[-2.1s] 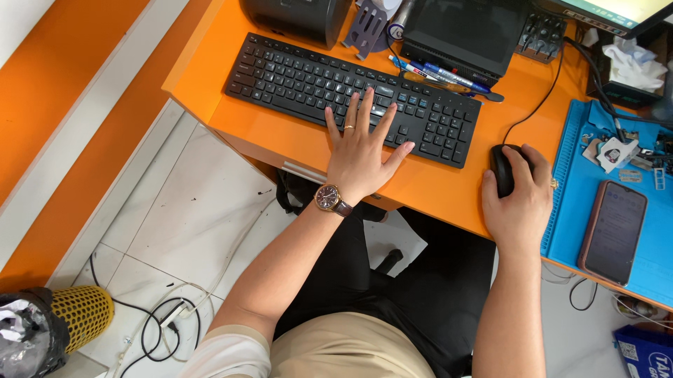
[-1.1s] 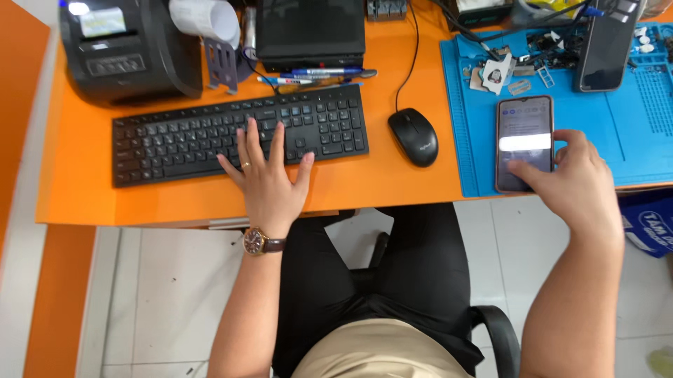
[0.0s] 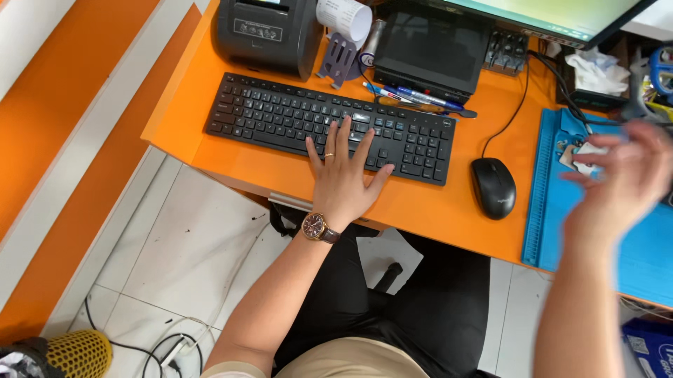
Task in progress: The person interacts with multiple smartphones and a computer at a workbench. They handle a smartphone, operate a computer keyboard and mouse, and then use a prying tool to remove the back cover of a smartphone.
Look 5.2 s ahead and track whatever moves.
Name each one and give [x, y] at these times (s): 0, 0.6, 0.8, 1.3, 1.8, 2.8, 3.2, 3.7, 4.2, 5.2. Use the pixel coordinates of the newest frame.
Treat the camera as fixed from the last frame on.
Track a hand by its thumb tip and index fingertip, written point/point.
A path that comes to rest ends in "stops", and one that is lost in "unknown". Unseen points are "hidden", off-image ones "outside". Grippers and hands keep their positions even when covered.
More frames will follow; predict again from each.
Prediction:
black computer mouse: [493, 187] [492, 178] [495, 176] [495, 176] [494, 172] [483, 174] [481, 175] [487, 180] [490, 176] [492, 176]
right hand: [627, 151]/[627, 132] [474, 181]/[488, 161] [477, 179]/[492, 159] [475, 181]/[488, 158] [477, 174]/[491, 154] [468, 180]/[478, 155] [466, 182]/[474, 158] [469, 185]/[481, 162] [472, 181]/[484, 159] [472, 185]/[490, 158]

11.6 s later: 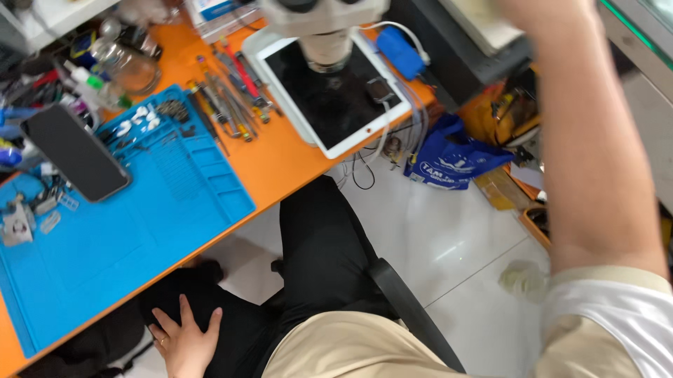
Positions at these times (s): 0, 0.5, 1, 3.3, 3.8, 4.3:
dark blue Oppo smartphone: hidden hidden [174, 244] hidden [135, 247] [87, 263]
left hand: [218, 313]/[180, 302] [227, 314]/[198, 287] [157, 272]/[132, 254] unknown

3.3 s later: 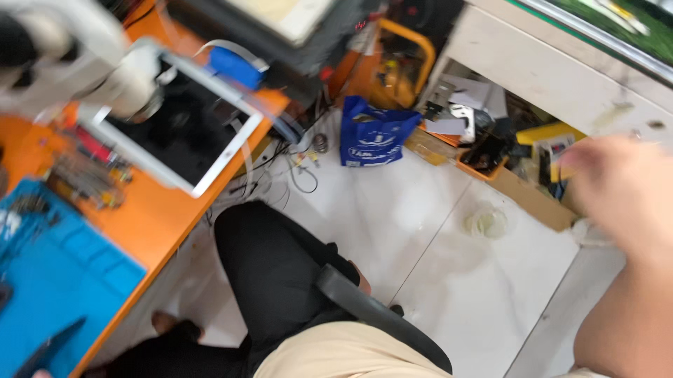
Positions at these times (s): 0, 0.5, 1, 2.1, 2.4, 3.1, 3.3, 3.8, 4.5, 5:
dark blue Oppo smartphone: hidden [21, 346] outside outside outside outside outside outside outside outside

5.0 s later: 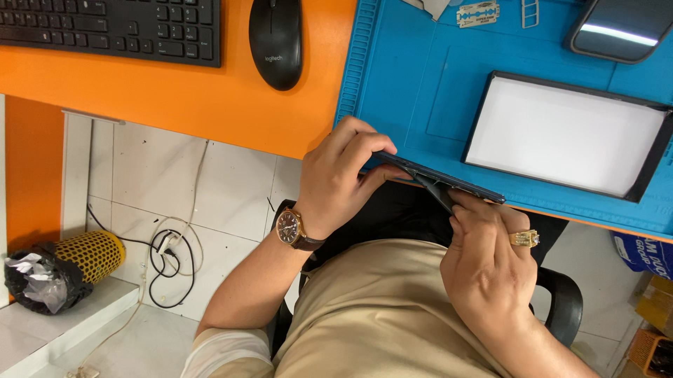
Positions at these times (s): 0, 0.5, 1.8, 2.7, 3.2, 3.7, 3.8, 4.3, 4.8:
dark blue Oppo smartphone: [434, 175] [437, 168] [443, 168] [391, 160] [402, 189] [387, 184] [387, 182] [416, 175] [413, 159]
phone back cover: [434, 190] [435, 178] [440, 179] [391, 162] [402, 192] [389, 189] [389, 188] [419, 182] [422, 184]
left hand: [407, 168]/[391, 154] [412, 168]/[392, 148] [414, 170]/[393, 146] [363, 193]/[369, 79] [363, 215]/[395, 145] [324, 206]/[390, 137] [318, 197]/[389, 132] [390, 198]/[450, 129] [353, 194]/[453, 109]
right hand: [462, 225]/[457, 218] [444, 205]/[453, 191] [468, 193]/[460, 196] [454, 194]/[450, 175] [442, 214]/[455, 216] [434, 231]/[454, 246] [436, 231]/[458, 245] [423, 212]/[462, 196] [436, 209]/[459, 195]

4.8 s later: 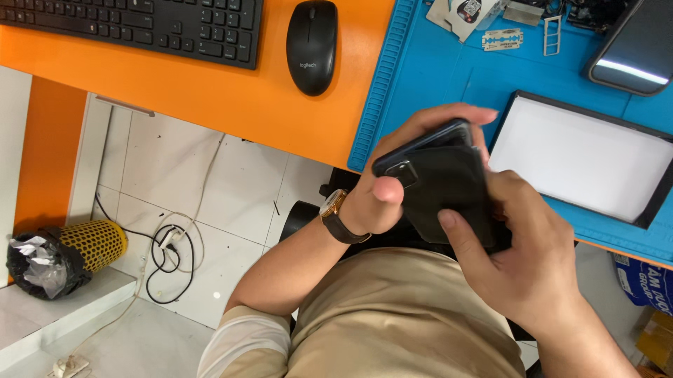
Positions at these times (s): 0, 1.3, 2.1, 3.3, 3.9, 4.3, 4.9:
dark blue Oppo smartphone: [436, 168] [433, 131] [417, 111] [411, 97] [393, 111] [386, 107] [378, 101]
phone back cover: [444, 191] [438, 161] [431, 168] [453, 172] [410, 189] [399, 207] [403, 220]
left hand: [386, 192]/[481, 124] [370, 148]/[455, 75] [375, 156]/[439, 58] [401, 130]/[413, 46] [383, 137]/[369, 69] [351, 136]/[360, 59] [334, 110]/[358, 45]
right hand: [453, 219]/[476, 207] [437, 175]/[441, 172] [439, 186]/[459, 210] [463, 201]/[478, 225] [411, 226]/[415, 203] [411, 238]/[403, 225] [422, 254]/[402, 245]

